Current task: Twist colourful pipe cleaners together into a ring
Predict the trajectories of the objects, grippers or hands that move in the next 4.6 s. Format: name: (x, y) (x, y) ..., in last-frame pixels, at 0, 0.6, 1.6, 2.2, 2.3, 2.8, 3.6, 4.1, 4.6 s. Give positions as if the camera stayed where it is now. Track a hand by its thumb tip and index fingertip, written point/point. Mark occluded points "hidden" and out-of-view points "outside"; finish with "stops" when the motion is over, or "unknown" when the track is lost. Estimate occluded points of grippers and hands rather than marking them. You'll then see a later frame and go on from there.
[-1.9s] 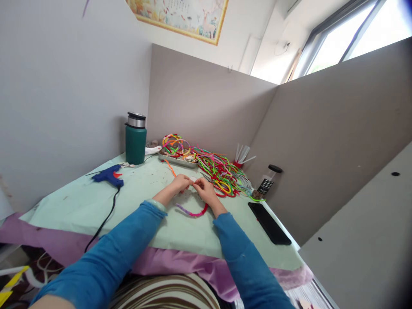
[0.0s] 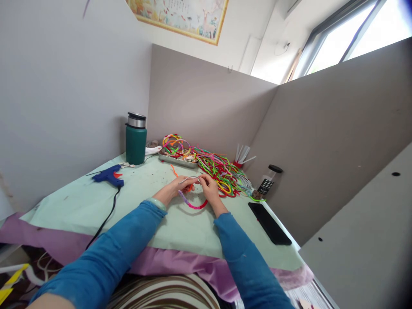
left hand: (197, 180)/(196, 186) (199, 181)/(197, 186) (195, 173)/(197, 183) (196, 171)/(198, 183) (195, 171)/(196, 183) (195, 171)/(196, 181) (192, 182)/(191, 179) (196, 181)/(196, 180) (189, 177)/(193, 175)

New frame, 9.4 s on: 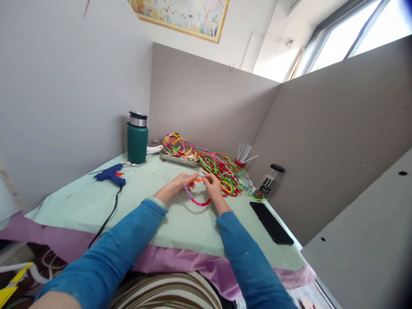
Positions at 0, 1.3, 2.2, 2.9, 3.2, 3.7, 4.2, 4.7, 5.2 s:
multicoloured pipe cleaner ring with orange tail: (200, 204) (200, 204) (201, 205) (201, 206) (200, 210) (202, 207) (205, 196) (205, 196) (203, 200)
left hand: (199, 174)/(198, 183) (197, 174)/(192, 181) (195, 178)/(195, 177) (194, 177)/(194, 176) (193, 172)/(192, 173) (188, 174)/(189, 172) (196, 177)/(201, 172) (198, 179)/(202, 172) (199, 178)/(202, 176)
right hand: (204, 178)/(203, 179) (203, 181)/(202, 184) (205, 182)/(205, 185) (203, 183)/(204, 185) (200, 184)/(199, 187) (199, 181)/(198, 185) (202, 178)/(202, 182) (203, 177)/(203, 182) unknown

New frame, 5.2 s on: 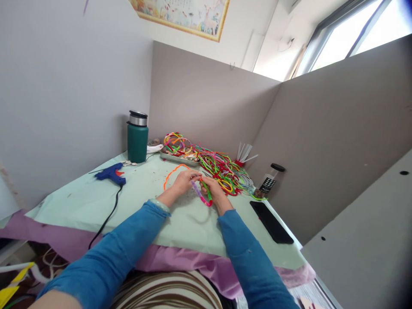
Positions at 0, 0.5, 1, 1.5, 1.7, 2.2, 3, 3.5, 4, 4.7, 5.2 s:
multicoloured pipe cleaner ring with orange tail: (203, 199) (205, 193) (205, 194) (201, 202) (200, 202) (198, 204) (198, 204) (197, 203) stops
left hand: (199, 177)/(202, 176) (197, 178)/(200, 177) (200, 180)/(201, 179) (197, 178)/(198, 179) (199, 178)/(198, 180) stops

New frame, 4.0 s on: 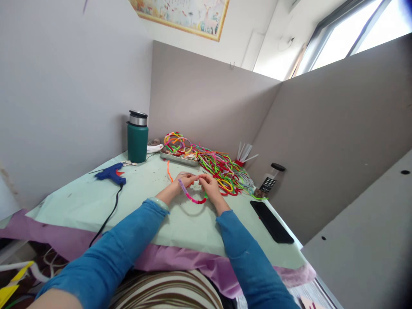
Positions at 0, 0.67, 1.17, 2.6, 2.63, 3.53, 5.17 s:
multicoloured pipe cleaner ring with orange tail: (196, 202) (196, 203) (196, 201) (198, 197) (198, 197) (199, 191) (209, 185)
right hand: (201, 179)/(199, 178) (200, 179)/(198, 180) (200, 179)/(199, 181) (202, 179)/(201, 180) (202, 179)/(201, 180) (203, 181)/(202, 182) (208, 186)/(209, 186)

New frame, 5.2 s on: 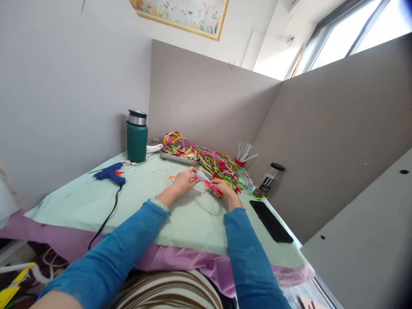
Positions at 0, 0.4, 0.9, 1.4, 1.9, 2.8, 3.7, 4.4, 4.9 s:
multicoloured pipe cleaner ring with orange tail: (209, 185) (209, 191) (209, 195) (211, 211) (202, 213) (200, 212) (201, 212) (201, 208) (203, 200)
left hand: (200, 180)/(199, 179) (199, 181)/(201, 182) (200, 181)/(201, 181) (202, 186)/(202, 187) (194, 181)/(202, 177) (196, 183)/(194, 185) (200, 179)/(192, 185) (199, 175)/(199, 178) (200, 178)/(201, 176)
right hand: (208, 186)/(209, 186) (207, 190)/(207, 189) (207, 187)/(206, 188) (208, 192)/(207, 192) (201, 188)/(200, 189) (200, 184)/(199, 187) (199, 181)/(200, 183) (201, 177)/(201, 175) (203, 177)/(202, 175)

